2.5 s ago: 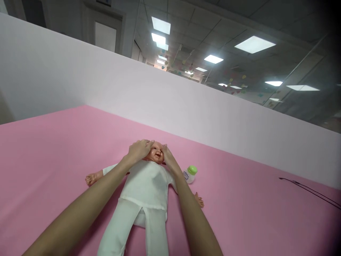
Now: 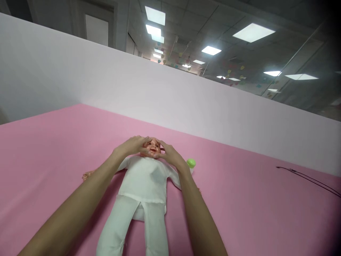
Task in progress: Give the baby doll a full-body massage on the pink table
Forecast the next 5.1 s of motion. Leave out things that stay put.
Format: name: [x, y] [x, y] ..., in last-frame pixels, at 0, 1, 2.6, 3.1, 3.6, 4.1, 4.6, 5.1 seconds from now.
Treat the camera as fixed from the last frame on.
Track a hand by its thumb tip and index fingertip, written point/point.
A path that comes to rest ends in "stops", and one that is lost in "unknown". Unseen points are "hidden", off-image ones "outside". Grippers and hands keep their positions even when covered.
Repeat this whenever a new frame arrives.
left hand: [152, 152]/[153, 147] [147, 141]/[151, 140] [104, 167]/[106, 157] [129, 164]/[134, 158] [120, 156]/[120, 153] [122, 171]/[135, 172] [119, 157]/[120, 156] [124, 172]/[134, 169]
right hand: [153, 155]/[153, 141] [165, 145]/[161, 139] [190, 179]/[195, 186] [171, 182]/[169, 170] [177, 173]/[179, 167] [169, 187]/[159, 182] [176, 174]/[177, 174] [168, 189]/[159, 179]

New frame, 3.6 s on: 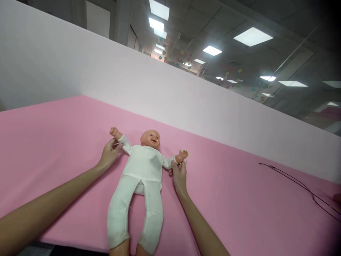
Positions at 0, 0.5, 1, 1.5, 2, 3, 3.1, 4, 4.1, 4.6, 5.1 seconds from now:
left hand: [124, 144]/[123, 142] [126, 156]/[137, 158] [123, 144]/[123, 144] [127, 157]/[136, 155] [124, 147]/[126, 146] [125, 149]/[128, 147] [128, 155]/[136, 153] [128, 155]/[136, 153] [128, 156]/[137, 155] [124, 145]/[124, 147] [130, 155]/[132, 144]
right hand: [173, 160]/[175, 156] [165, 171]/[157, 167] [172, 161]/[172, 161] [164, 173]/[157, 165] [169, 162]/[170, 161] [169, 163]/[169, 160] [163, 169]/[162, 161] [162, 170]/[160, 163] [162, 171]/[159, 164] [170, 163]/[169, 163] [165, 168]/[165, 160]

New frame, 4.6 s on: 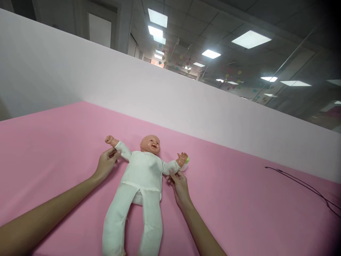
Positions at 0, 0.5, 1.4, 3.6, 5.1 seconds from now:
left hand: [122, 151]/[122, 153] [128, 162]/[130, 150] [110, 148]/[111, 146] [165, 145]/[181, 159] [116, 159]/[112, 157]
right hand: [169, 169]/[168, 170] [164, 175]/[164, 166] [185, 170]/[186, 171] [158, 189]/[167, 159] [183, 172]/[185, 176]

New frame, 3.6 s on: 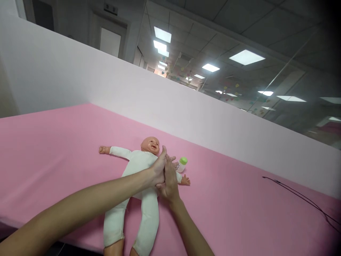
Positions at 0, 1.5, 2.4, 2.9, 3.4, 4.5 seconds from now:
left hand: [164, 144]/[179, 158] [118, 156]/[114, 155] [128, 146]/[124, 142] [137, 142]/[131, 149] [128, 155]/[129, 154] [126, 160]/[125, 158]
right hand: [156, 184]/[165, 158] [180, 173]/[182, 178] [173, 168]/[178, 165] [166, 156]/[166, 159] [164, 167]/[164, 160] [162, 172]/[162, 172]

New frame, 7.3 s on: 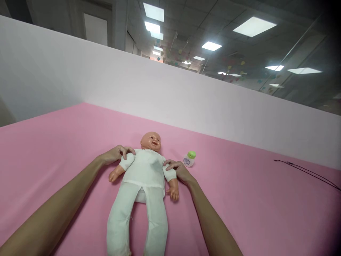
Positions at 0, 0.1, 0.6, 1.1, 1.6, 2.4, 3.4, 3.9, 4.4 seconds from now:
left hand: [124, 162]/[122, 160] [124, 162]/[123, 160] [133, 144]/[132, 142] [118, 140]/[101, 132] [111, 144]/[116, 137] [185, 142]/[189, 152] unknown
right hand: [167, 170]/[166, 170] [166, 171]/[166, 171] [169, 156]/[168, 159] [175, 151]/[174, 153] [192, 170]/[195, 174] [194, 158]/[201, 153] [171, 168]/[178, 149] [135, 198]/[152, 155] [146, 179]/[155, 150]

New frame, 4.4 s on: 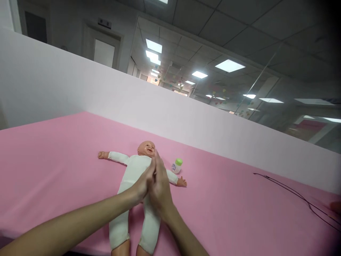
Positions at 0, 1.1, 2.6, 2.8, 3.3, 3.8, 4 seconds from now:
left hand: [155, 157]/[161, 153] [141, 179]/[137, 165] [139, 170]/[132, 161] [145, 180]/[140, 167] [144, 165]/[136, 156] [154, 184]/[148, 169] [152, 174]/[149, 163]
right hand: [146, 172]/[153, 153] [142, 182]/[149, 169] [147, 174]/[154, 166] [144, 180]/[149, 169] [146, 168]/[152, 161] [139, 184]/[140, 168] [145, 173]/[145, 161]

